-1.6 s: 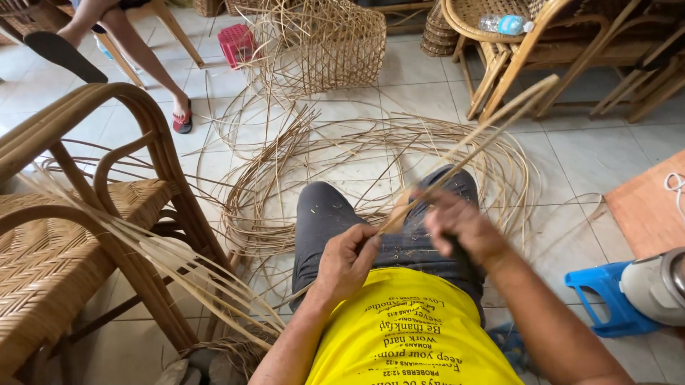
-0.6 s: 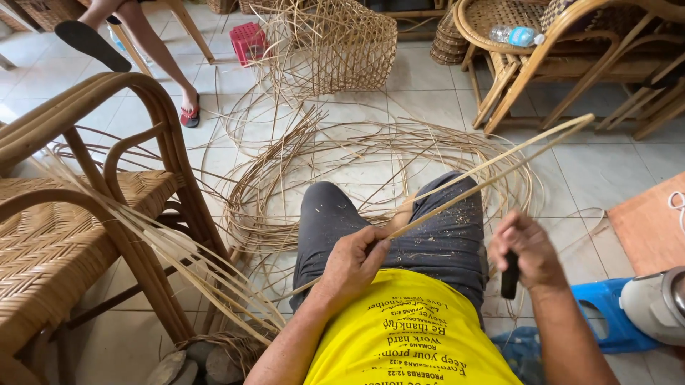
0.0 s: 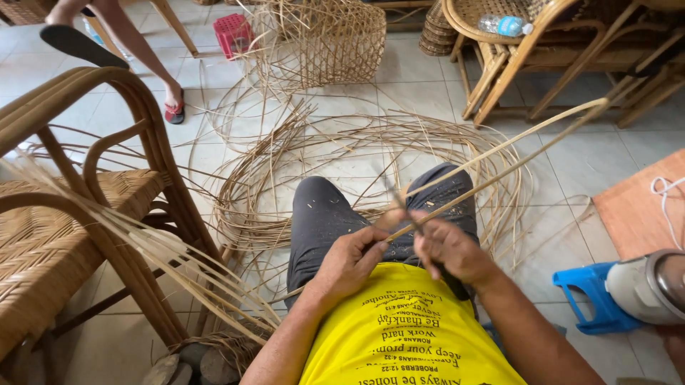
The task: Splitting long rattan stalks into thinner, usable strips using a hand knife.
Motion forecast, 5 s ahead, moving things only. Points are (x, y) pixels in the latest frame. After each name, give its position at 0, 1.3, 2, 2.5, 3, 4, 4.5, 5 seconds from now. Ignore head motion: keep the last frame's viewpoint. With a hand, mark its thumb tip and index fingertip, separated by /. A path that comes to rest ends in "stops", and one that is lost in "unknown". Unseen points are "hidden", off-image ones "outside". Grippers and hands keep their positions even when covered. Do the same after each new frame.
black-handled knife: (420, 231) (554, 183) (485, 148) (464, 157) (453, 177) (423, 227) (406, 234) (405, 242)
long thin rattan strip: (487, 184) (491, 225) (454, 181) (442, 181) (418, 165) (444, 158) (443, 153) (443, 162)
left hand: (381, 248)/(391, 245) (335, 296)/(343, 295) (334, 289)/(342, 289) (332, 289)/(340, 289) (342, 252)/(352, 248) (373, 230)/(380, 228) (371, 229)/(382, 227) (376, 237)/(386, 237)
right hand: (423, 239)/(405, 234) (547, 187)/(519, 176) (465, 143)/(462, 143) (448, 150)/(444, 145) (470, 145)/(436, 155) (417, 212)/(408, 188) (405, 228)/(387, 198) (405, 242)/(385, 214)

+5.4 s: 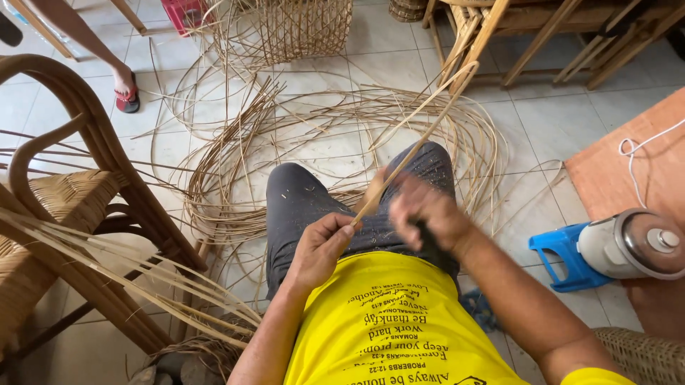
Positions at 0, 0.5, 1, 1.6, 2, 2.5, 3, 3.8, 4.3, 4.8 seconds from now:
black-handled knife: (412, 214) (383, 222) (377, 241) (378, 232) (391, 222) (383, 223) (457, 168) (443, 176) (433, 180) (496, 146)
long thin rattan strip: (423, 140) (427, 146) (436, 156) (439, 153) (432, 154) (421, 149) (423, 150) (427, 155) stops
left hand: (353, 230)/(363, 229) (350, 231)/(361, 231) (355, 237)/(365, 239) (350, 240)/(363, 238) (350, 236)/(362, 234) (347, 233)/(358, 234) (344, 234)/(356, 233) (343, 239)/(355, 239) (346, 237)/(358, 237) (340, 236)/(351, 236)
right hand: (401, 195)/(388, 206) (384, 225)/(363, 199) (378, 242)/(359, 224) (388, 240)/(367, 218) (389, 223)/(368, 196) (387, 229)/(369, 205) (442, 169)/(435, 146) (425, 169)/(425, 174) (414, 173)/(406, 174) (480, 144)/(477, 157)

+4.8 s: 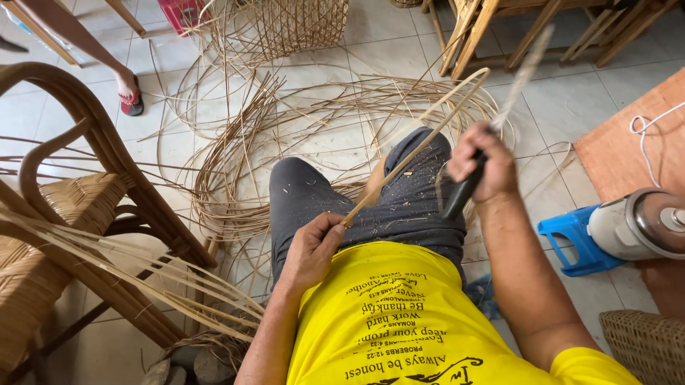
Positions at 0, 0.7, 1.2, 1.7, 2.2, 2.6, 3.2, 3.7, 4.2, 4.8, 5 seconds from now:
black-handled knife: (496, 130) (480, 165) (474, 169) (444, 179) (415, 167) (493, 139) (438, 194) (434, 209) (437, 197) (561, 151) (502, 148)
long thin rattan strip: (425, 143) (417, 117) (415, 127) (407, 118) (431, 136) (417, 122) (445, 149) (451, 160) (458, 166) (518, 159) (480, 154)
left hand: (340, 230)/(352, 229) (336, 220)/(347, 218) (337, 222)/(348, 220) (336, 220)/(345, 207) (369, 230)/(379, 208) (342, 218)/(352, 205) (354, 219)/(362, 213) (357, 218)/(362, 216) (364, 210)/(368, 208) (387, 144)/(398, 134) (357, 143)/(362, 141)
right hand: (478, 129)/(476, 143) (481, 160)/(462, 188) (474, 158)/(468, 181) (452, 163)/(408, 165) (415, 192)/(404, 190) (488, 155)/(477, 152) (431, 175)/(421, 149) (423, 182)/(414, 198) (432, 197)/(421, 167) (563, 172)/(538, 156) (506, 161)/(486, 146)

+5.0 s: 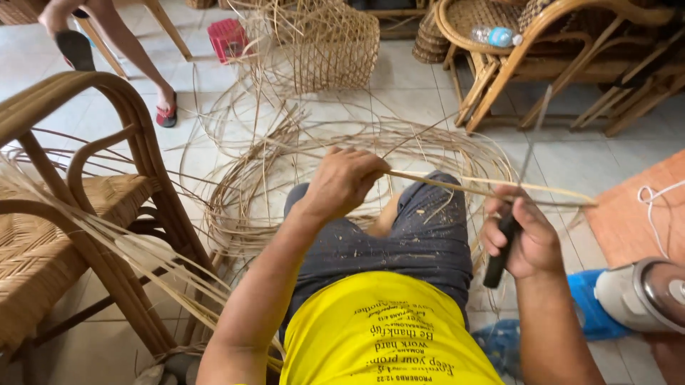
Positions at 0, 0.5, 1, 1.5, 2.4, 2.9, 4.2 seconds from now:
black-handled knife: (518, 192) (475, 172) (430, 230) (491, 199) (434, 207) (473, 192) (477, 189)
long thin rattan strip: (498, 196) (475, 160) (475, 183) (459, 183) (449, 164) (452, 170) (458, 181)
left hand: (381, 171)/(387, 171) (363, 220)/(383, 206) (383, 242)/(387, 240) (373, 245)/(381, 246) (379, 236)/(387, 226) (369, 243)/(378, 235) (364, 252)/(373, 244)
right hand: (522, 205)/(503, 189) (483, 166)/(464, 153) (430, 224)/(417, 214) (488, 183)/(478, 155) (414, 209)/(410, 203) (445, 196)/(445, 205) (455, 189)/(448, 202)

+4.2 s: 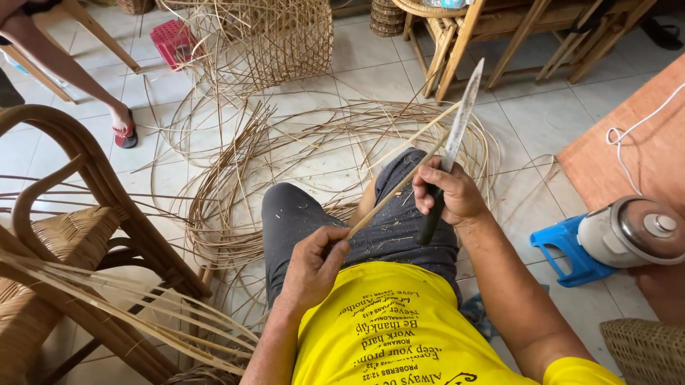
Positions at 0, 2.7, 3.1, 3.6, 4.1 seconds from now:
black-handled knife: (447, 163) hidden (398, 203) (396, 196) (413, 183)
long thin rattan strip: (426, 158) (369, 130) (368, 131) (392, 144) (395, 149)
left hand: (344, 246)/(352, 237) (311, 232)/(315, 222) (318, 218)/(324, 207) (334, 238)/(340, 230) (338, 242)/(342, 236)

